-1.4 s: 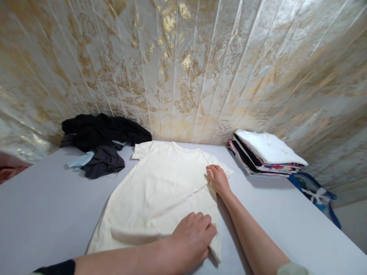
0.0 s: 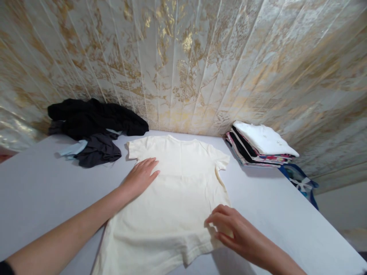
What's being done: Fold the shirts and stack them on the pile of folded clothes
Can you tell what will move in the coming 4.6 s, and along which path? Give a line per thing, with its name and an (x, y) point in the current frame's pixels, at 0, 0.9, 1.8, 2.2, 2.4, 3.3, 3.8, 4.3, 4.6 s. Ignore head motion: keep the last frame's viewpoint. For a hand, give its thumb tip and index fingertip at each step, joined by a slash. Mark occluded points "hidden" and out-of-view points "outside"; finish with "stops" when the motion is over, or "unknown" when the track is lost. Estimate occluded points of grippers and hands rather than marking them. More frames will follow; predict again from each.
left hand: (157, 172)/(158, 163) (156, 169)/(153, 158) (157, 146)/(155, 139) (157, 146)/(155, 139) (157, 146)/(155, 139) (157, 146)/(155, 139) (169, 148)/(165, 140) (220, 181)/(219, 168) (220, 180)/(219, 168)
right hand: (219, 230)/(209, 227) (203, 174)/(206, 164) (206, 152)/(209, 147) (220, 153)/(223, 149) (230, 156)/(231, 157) (227, 163)/(228, 160) (224, 160)/(225, 162) (225, 154)/(226, 156) (220, 156)/(223, 159)

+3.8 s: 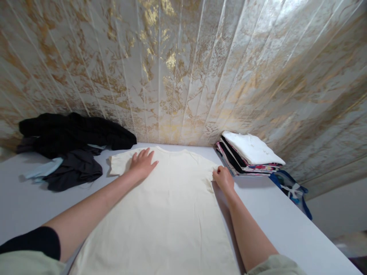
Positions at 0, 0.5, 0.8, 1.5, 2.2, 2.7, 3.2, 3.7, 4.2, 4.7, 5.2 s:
left hand: (158, 162)/(154, 154) (212, 196)/(210, 181) (211, 195)/(210, 181) (182, 163)/(179, 158) (186, 167)/(187, 165) (185, 167)/(186, 164) (186, 167)/(188, 164) (188, 170)/(190, 165) (191, 172)/(193, 167) (187, 170)/(188, 167) (189, 175)/(191, 167)
right hand: (215, 172)/(216, 174) (215, 166)/(217, 168) (211, 168)/(213, 171) (204, 165)/(202, 168) (199, 169)/(196, 168) (198, 164)/(196, 158) (199, 152)/(197, 154) (203, 153)/(200, 152) (195, 165)/(195, 159) (197, 164)/(197, 158) (193, 164)/(194, 158)

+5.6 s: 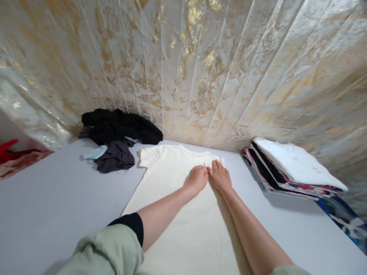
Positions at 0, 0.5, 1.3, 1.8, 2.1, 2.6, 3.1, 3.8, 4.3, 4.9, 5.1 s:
cream T-shirt: (185, 203) (180, 204) (177, 199) (177, 199) (177, 200) (177, 200) (177, 198) stops
left hand: (206, 171)/(210, 176) (147, 153)/(140, 150) (152, 153)/(146, 140) (150, 155)/(154, 152) (155, 159)/(159, 161) (150, 170)/(154, 169) (153, 170)/(158, 169) (154, 164)/(156, 162) (158, 168)/(156, 163) (158, 171)/(159, 168) (159, 171)/(160, 167)
right hand: (210, 168)/(214, 161) (209, 168)/(214, 162) (148, 177)/(149, 165) (174, 159)/(174, 153) (171, 163)/(169, 159) (176, 160)/(174, 158) (169, 149)/(171, 150) (163, 147)/(166, 150) (166, 148)/(166, 148) (172, 150)/(171, 149) (163, 155)/(160, 152)

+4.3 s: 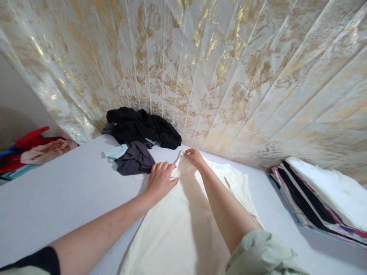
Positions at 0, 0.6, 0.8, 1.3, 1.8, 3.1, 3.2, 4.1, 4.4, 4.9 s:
cream T-shirt: (194, 212) (195, 212) (194, 213) (193, 214) (197, 216) (201, 219) (201, 219) (198, 218) stops
left hand: (176, 177)/(176, 171) (177, 180)/(179, 177) (178, 181)/(178, 176) (179, 180)/(180, 168) (179, 182)/(180, 171) (194, 170)/(195, 165) (194, 170)/(195, 165) (191, 160)/(189, 154) (192, 160)/(187, 151) (193, 160)/(188, 151)
right hand: (184, 155)/(184, 154) (191, 158)/(191, 156) (182, 163)/(179, 158) (183, 163)/(186, 152) (228, 190)/(232, 180) (244, 193)/(242, 190) (243, 189)/(243, 182) (232, 178)/(239, 173) stops

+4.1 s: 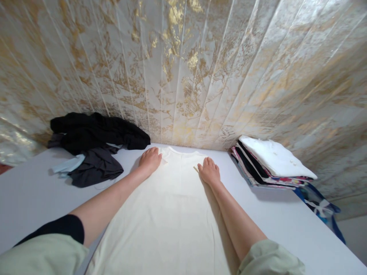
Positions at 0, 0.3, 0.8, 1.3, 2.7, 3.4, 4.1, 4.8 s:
cream T-shirt: (174, 208) (174, 209) (174, 208) (175, 210) (177, 219) (177, 219) (174, 223) (172, 214)
left hand: (161, 156)/(159, 151) (162, 157)/(157, 149) (163, 157)/(158, 149) (163, 159)/(158, 149) (170, 273)/(179, 234) outside/(101, 238) outside (124, 203)/(120, 205)
right hand: (200, 165)/(206, 159) (201, 164)/(207, 158) (201, 165)/(208, 158) (204, 167)/(209, 159) (184, 272)/(183, 228) outside/(237, 260) outside (153, 169)/(151, 171)

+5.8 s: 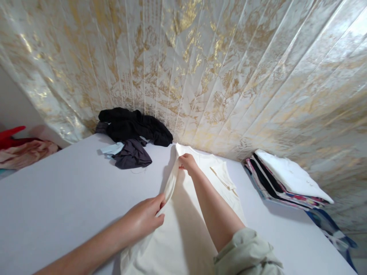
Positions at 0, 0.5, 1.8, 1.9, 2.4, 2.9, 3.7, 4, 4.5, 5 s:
cream T-shirt: (193, 203) (206, 207) (206, 211) (207, 212) (207, 213) (207, 212) (209, 212) (207, 213) (211, 215) (207, 212)
left hand: (161, 216)/(163, 213) (191, 233)/(195, 225) outside outside (179, 203)/(172, 208) (175, 203)/(170, 207) outside (198, 235)/(200, 230) (198, 225)/(198, 203) (231, 181)/(232, 184)
right hand: (180, 159)/(178, 160) (197, 166)/(196, 166) (198, 170)/(198, 164) (201, 171)/(200, 166) (199, 194)/(199, 191) (199, 197)/(196, 194) (199, 194)/(196, 197) (199, 193)/(195, 196) (223, 187)/(220, 188) (239, 191)/(238, 193)

